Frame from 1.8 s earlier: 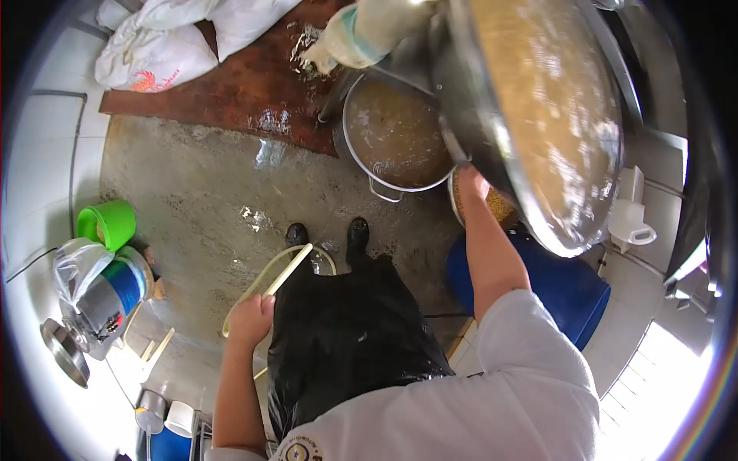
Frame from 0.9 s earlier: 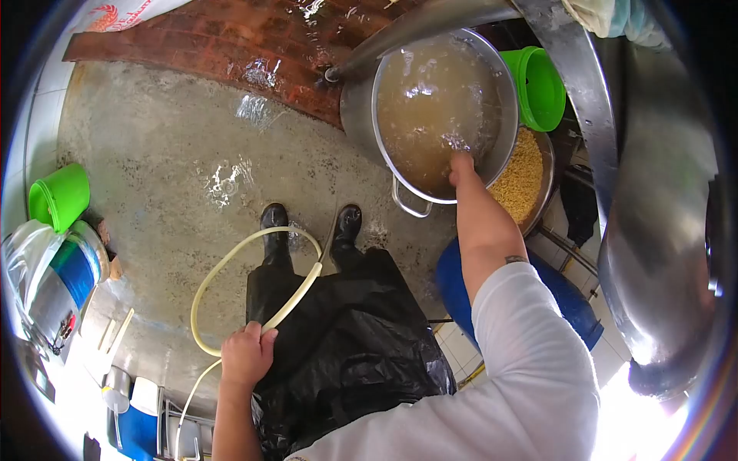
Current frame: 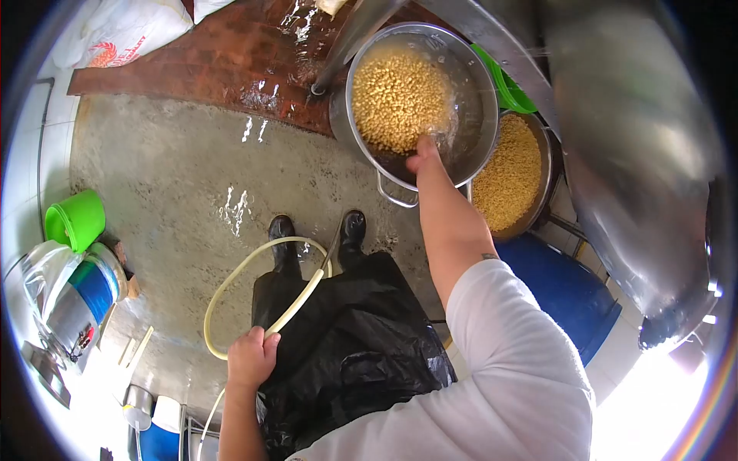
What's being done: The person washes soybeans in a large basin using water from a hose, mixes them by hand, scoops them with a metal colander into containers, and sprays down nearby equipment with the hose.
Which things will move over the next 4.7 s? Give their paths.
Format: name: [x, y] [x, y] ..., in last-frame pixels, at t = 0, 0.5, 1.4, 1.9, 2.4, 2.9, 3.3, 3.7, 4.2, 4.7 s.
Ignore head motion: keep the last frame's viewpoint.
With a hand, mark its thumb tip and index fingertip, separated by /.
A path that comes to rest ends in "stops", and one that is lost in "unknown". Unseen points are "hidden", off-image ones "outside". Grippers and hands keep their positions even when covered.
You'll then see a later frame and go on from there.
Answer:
pale yellow water hose: [288, 312] [287, 326] [282, 368] [285, 361] [255, 384] [261, 391] [262, 406] [260, 393] [272, 410] [273, 408]
round metal colander: [401, 100] [420, 110] [569, 346] [684, 316] [707, 201] hidden hidden hidden [679, 258] [650, 250]
left hand: [275, 337]/[261, 343] [273, 353]/[258, 358] [261, 403]/[238, 388] [257, 401]/[232, 382] [241, 421]/[223, 404] [249, 425]/[234, 412] [257, 440]/[239, 421] [250, 429]/[235, 413] [257, 448]/[241, 431] [258, 449]/[240, 431]
right hand: [415, 137]/[410, 136] [442, 144]/[430, 133] [553, 374]/[554, 357] [665, 353]/[670, 331] [709, 254]/[705, 242] unknown

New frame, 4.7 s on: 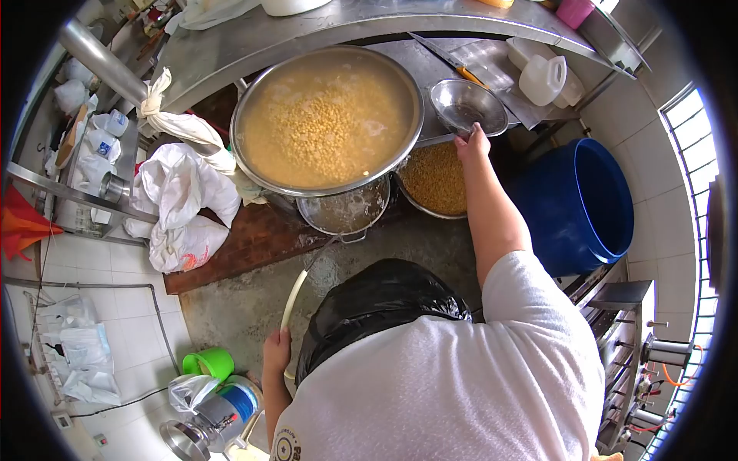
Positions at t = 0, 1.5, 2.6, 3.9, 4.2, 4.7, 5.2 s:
pale yellow water hose: [288, 309] [294, 301] [263, 197] [268, 230] stops
left hand: [284, 328]/[287, 340] [291, 319]/[290, 332] [262, 222]/[250, 217] [273, 166]/[265, 162] [271, 161]/[263, 159] stops
right hand: [473, 124]/[470, 125] [463, 184]/[463, 180] [352, 165]/[357, 146] [326, 159]/[311, 131] [334, 138]/[333, 133] [326, 131]/[331, 126] [329, 118]/[333, 114]

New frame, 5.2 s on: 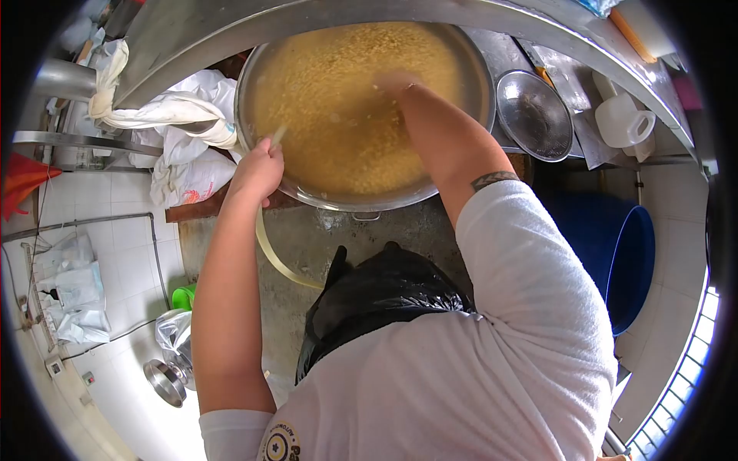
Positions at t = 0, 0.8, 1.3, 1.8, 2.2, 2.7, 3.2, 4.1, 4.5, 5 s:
pale yellow water hose: [262, 234] [265, 242] [268, 257] [268, 256] [266, 234] [268, 234] [267, 234] [262, 225] [263, 224] [265, 231]
round metal colander: [534, 115] [534, 115] [534, 115] [534, 115] [534, 115] [534, 115] [534, 115] [534, 115] [534, 115] [557, 92]
right hand: [368, 89]/[375, 82] [366, 84]/[373, 81] [370, 91]/[379, 87] [374, 92]/[381, 88] [344, 102]/[350, 101] [339, 72]/[337, 85] [373, 94]/[373, 74] [376, 171]/[365, 144] [549, 138]/[579, 144] [556, 132]/[557, 120]

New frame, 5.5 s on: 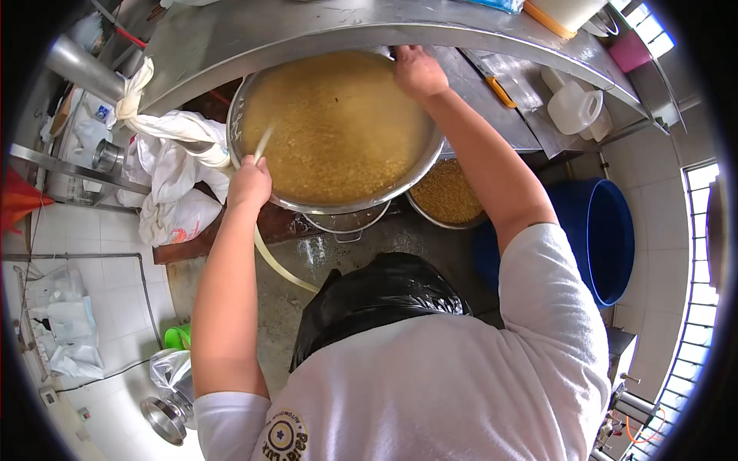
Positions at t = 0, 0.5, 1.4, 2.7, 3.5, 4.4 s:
round metal colander: [381, 55] [359, 79] [348, 82] [363, 84] [343, 84] [367, 74]
right hand: [401, 64]/[400, 42] [393, 80]/[383, 66] [331, 125]/[326, 135] [387, 91]/[394, 91] [386, 76]/[387, 52] [414, 69]/[404, 37]

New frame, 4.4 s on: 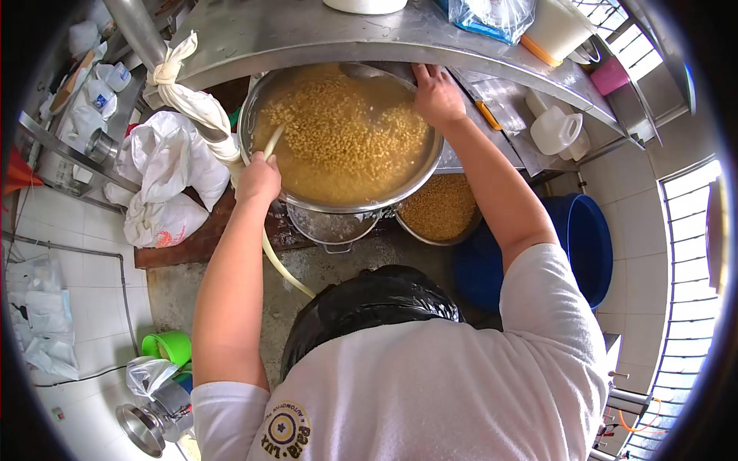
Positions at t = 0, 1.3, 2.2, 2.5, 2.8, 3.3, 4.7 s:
pale yellow water hose: [270, 251] [268, 245] [266, 235] [266, 237] [264, 236] [263, 231] [289, 263]
round metal colander: [378, 89] [340, 140] [336, 113] [344, 113] [358, 110] [479, 148] [490, 178]
left hand: [272, 156]/[264, 162] [273, 156]/[264, 161] [270, 157]/[261, 163] [271, 157]/[262, 161] [270, 157]/[259, 157] [272, 156]/[265, 162] [275, 156]/[247, 158]
right hand: [423, 87]/[418, 58] [376, 156]/[377, 155] [365, 140]/[359, 140] [375, 139]/[371, 139] [392, 138]/[381, 135] [501, 190]/[493, 179] [499, 187]/[508, 176]

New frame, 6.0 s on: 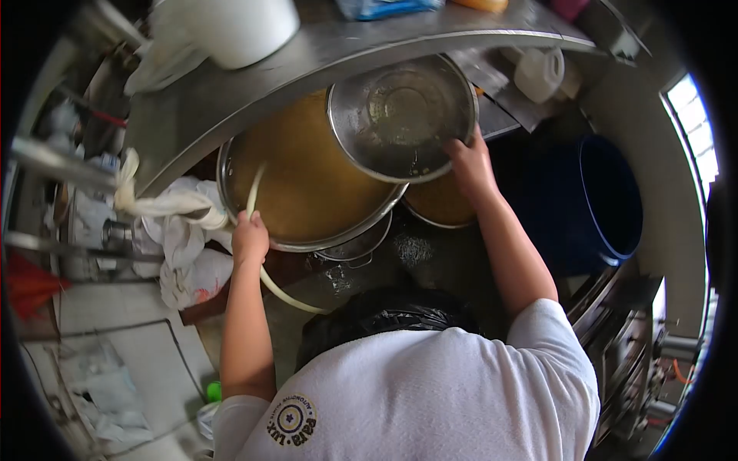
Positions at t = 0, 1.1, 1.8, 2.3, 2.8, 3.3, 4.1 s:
pale yellow water hose: [271, 285] [234, 253] [234, 284] [228, 301] [218, 320] [249, 342] [270, 322]
round metal colander: [401, 115] [336, 120] [313, 157] [297, 179] [292, 160] [298, 151] [376, 125]
left hand: [256, 211]/[252, 217] [236, 274]/[226, 255] [240, 316]/[230, 298] [237, 336]/[225, 317] [231, 356]/[220, 342] [255, 366]/[249, 357] [267, 338]/[268, 336]
right hand: [449, 140]/[458, 112] [363, 107]/[355, 86] [355, 167]/[353, 164] [329, 167]/[331, 170] [331, 163]/[332, 164] [337, 154]/[331, 156] [421, 153]/[411, 139]

